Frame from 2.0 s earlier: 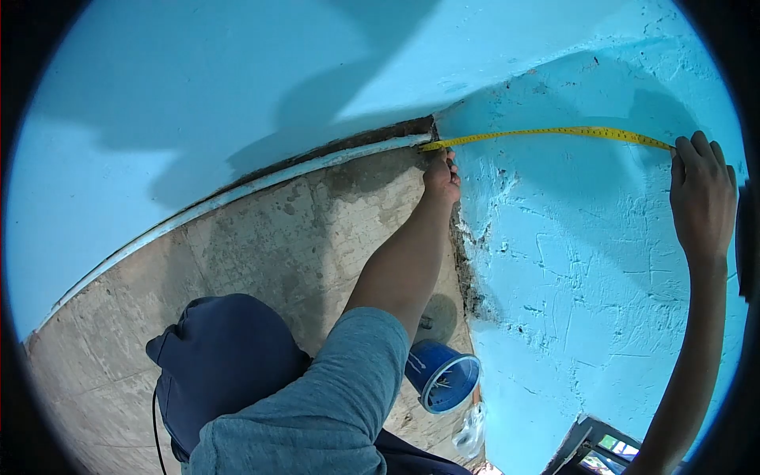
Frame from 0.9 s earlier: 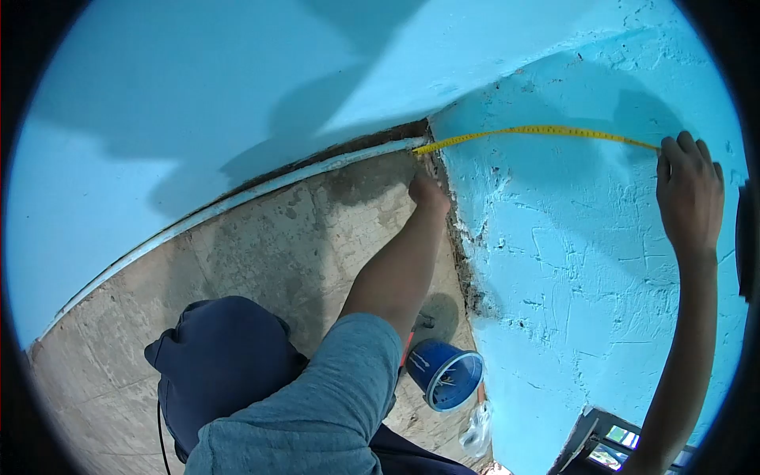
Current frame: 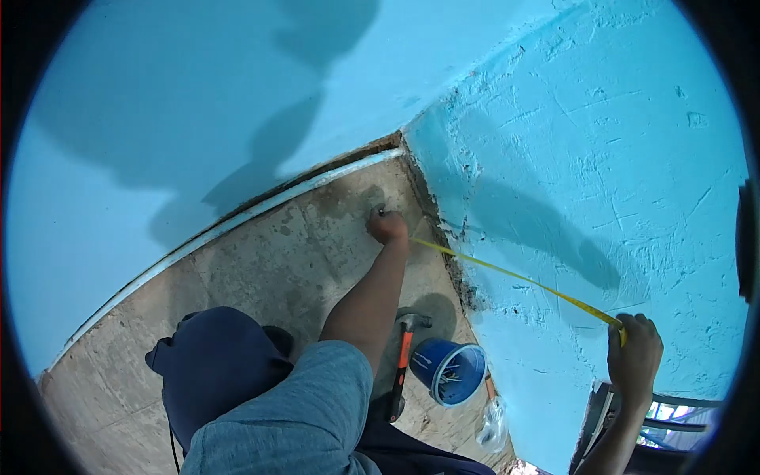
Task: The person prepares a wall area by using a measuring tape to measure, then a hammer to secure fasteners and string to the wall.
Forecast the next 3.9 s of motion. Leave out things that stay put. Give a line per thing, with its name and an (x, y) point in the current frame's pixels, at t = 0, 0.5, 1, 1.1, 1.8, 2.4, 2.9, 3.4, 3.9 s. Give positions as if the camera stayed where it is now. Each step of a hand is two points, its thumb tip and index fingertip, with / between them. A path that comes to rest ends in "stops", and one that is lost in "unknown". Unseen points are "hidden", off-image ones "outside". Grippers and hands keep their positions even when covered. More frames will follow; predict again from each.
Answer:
yellow and black tape measure: (623, 332) (523, 344) hidden hidden hidden hidden hidden hidden hidden
metal nail: (382, 211) (381, 187) (387, 177) (388, 173) (390, 168) (391, 169) (391, 169) (395, 163) (397, 166)
left hand: (385, 211)/(382, 205) (386, 188)/(381, 185) (395, 175)/(391, 171) (396, 172)/(392, 168) (397, 165)/(394, 163) (397, 165)/(394, 164) (397, 166)/(395, 164) stops
right hand: (616, 332)/(624, 321) (505, 356)/(535, 304) (358, 382)/(354, 367) (353, 383)/(348, 371) (370, 366)/(376, 353) (388, 367)/(406, 348) stops

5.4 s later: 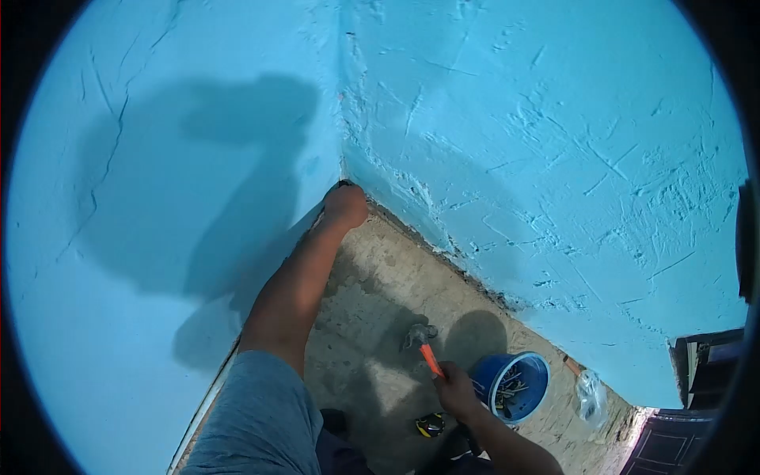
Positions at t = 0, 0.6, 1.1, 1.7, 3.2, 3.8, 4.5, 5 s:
orange-handled claw hammer: (431, 361) (384, 381) (382, 380) (382, 381) (360, 290) (363, 257) (362, 267) (358, 266)
left hand: (360, 207)/(354, 205) (364, 210)/(361, 206) (368, 206)/(365, 207) (368, 207)/(367, 209) (371, 206)/(370, 210) (369, 204)/(371, 205) stops
right hand: (433, 376)/(438, 369) (387, 395)/(389, 387) (386, 396)/(389, 388) (386, 397)/(390, 387) (379, 300)/(376, 292) (377, 273)/(372, 270) (377, 277)/(369, 268) (378, 277)/(375, 274)

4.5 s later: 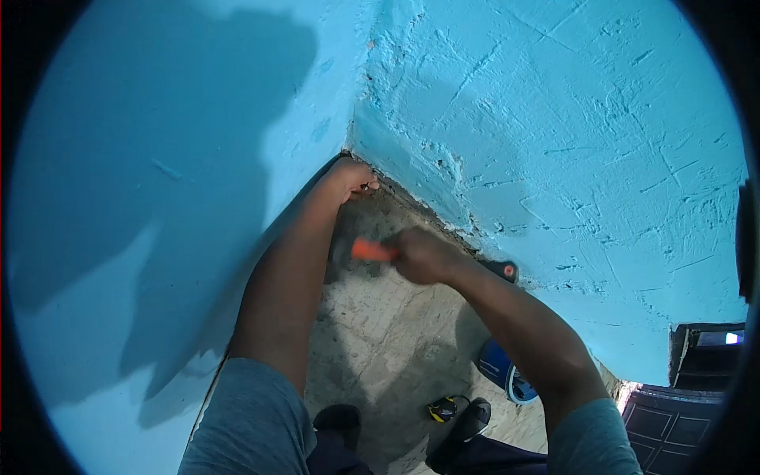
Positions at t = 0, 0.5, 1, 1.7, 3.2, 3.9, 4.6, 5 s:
orange-handled claw hammer: (374, 252) (371, 251) (376, 233) (371, 236) (377, 283) (431, 363) (564, 402) (547, 415)
left hand: (373, 177)/(373, 177) (373, 175)/(373, 173) (374, 175)/(373, 176) (375, 180)/(374, 176) (376, 175)/(375, 176) (362, 187)/(355, 188) (455, 311)/(455, 304) (528, 348)/(535, 339)
right hand: (394, 263)/(382, 251) (397, 263)/(391, 260) (389, 262)/(377, 253) (392, 253)/(385, 245) (397, 299)/(388, 280) (443, 384)/(438, 364) (556, 407)/(557, 409) (563, 395)/(565, 397)

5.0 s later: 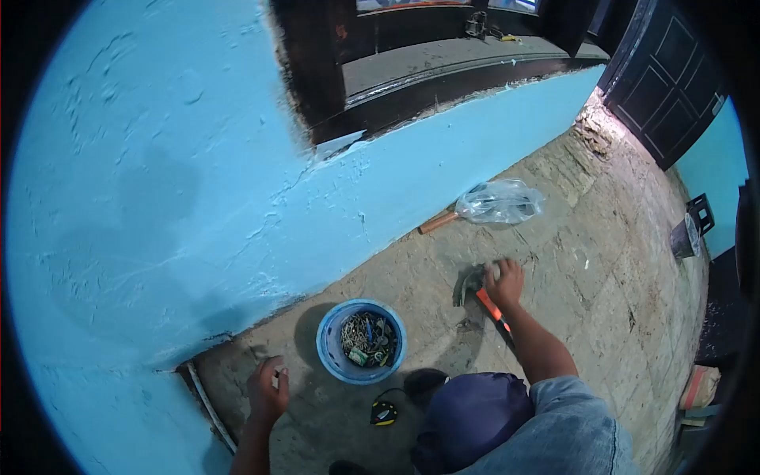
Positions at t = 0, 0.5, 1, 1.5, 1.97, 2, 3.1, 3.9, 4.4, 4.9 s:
clear plastic bag with tools: (500, 203) (493, 222) (485, 236) (488, 235) stops
spool of white string: hidden hidden hidden hidden (484, 257) (480, 263) (209, 370) (221, 369) stops
printed spool label wrapper: hidden hidden hidden hidden hidden hidden (211, 372) (230, 360) (228, 362) (245, 385)
left hand: (284, 371)/(281, 360) (282, 360)/(279, 349) (287, 355)/(284, 345) (290, 354)/(287, 346) (286, 352)/(281, 342) (288, 351)/(283, 340) (190, 396)/(166, 389) (209, 411)/(173, 383) (208, 405)/(180, 379) (208, 400)/(182, 373)
right hand: (487, 269)/(495, 264) (459, 257)/(458, 256) (505, 230)/(506, 219) (500, 229)/(503, 226) (493, 267)/(495, 255) (488, 270)/(488, 258) (186, 403)/(169, 387) (203, 375)/(200, 370) (205, 393)/(194, 380) (224, 413)/(213, 416)

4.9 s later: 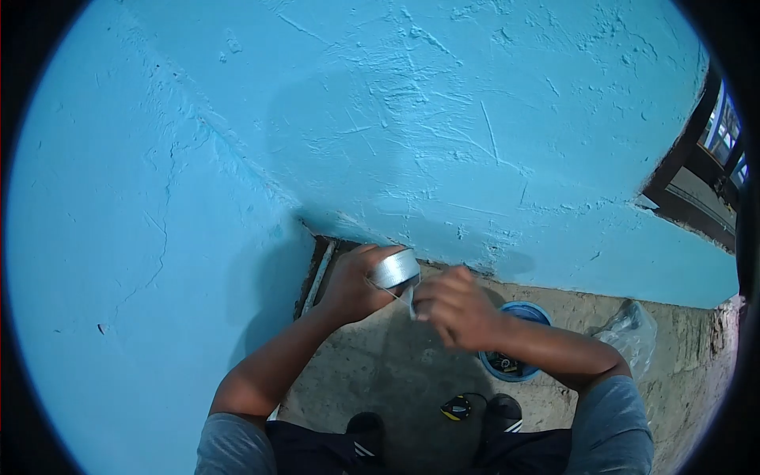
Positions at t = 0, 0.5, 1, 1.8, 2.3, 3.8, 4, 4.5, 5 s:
spool of white string: (395, 270) (354, 246) (335, 264) (322, 417) (333, 415) stops
printed spool label wrapper: (411, 302) (478, 318) (481, 318) stops
left hand: (401, 289)/(401, 249) (369, 258)/(355, 230) (349, 280)/(333, 246) (325, 424)/(314, 407) (317, 307)/(329, 310) (329, 254)/(329, 253) (327, 253)/(328, 250) (327, 248)/(328, 252) (331, 250)/(334, 254)
right hand: (428, 311)/(422, 307) (476, 314)/(471, 295) (393, 308)/(390, 317) (404, 311)/(408, 310) (324, 311)/(332, 311) (340, 256)/(340, 255) (333, 256)/(332, 254) (330, 255)/(326, 251) (336, 251)/(332, 250)

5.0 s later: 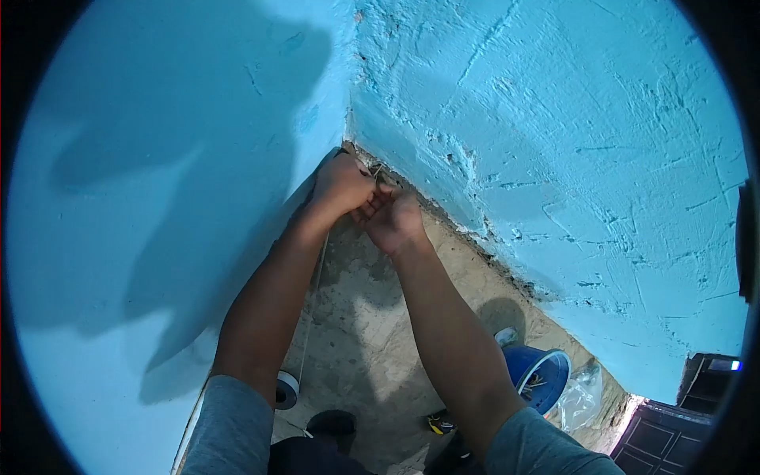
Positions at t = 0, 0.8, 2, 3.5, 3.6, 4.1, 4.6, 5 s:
left hand: (369, 180)/(367, 186) (351, 177)/(347, 173) (353, 184)/(348, 177) (371, 175)/(377, 174) (371, 176)/(377, 175) (374, 175)/(377, 171) (364, 174)/(365, 173) (361, 166)/(363, 163)
right hand: (379, 186)/(371, 182) (383, 191)/(377, 196) (386, 189)/(388, 190) (394, 186)/(390, 179) (391, 182)/(384, 173) (389, 184)/(387, 180) (384, 189)/(381, 182) (380, 173)/(377, 161)

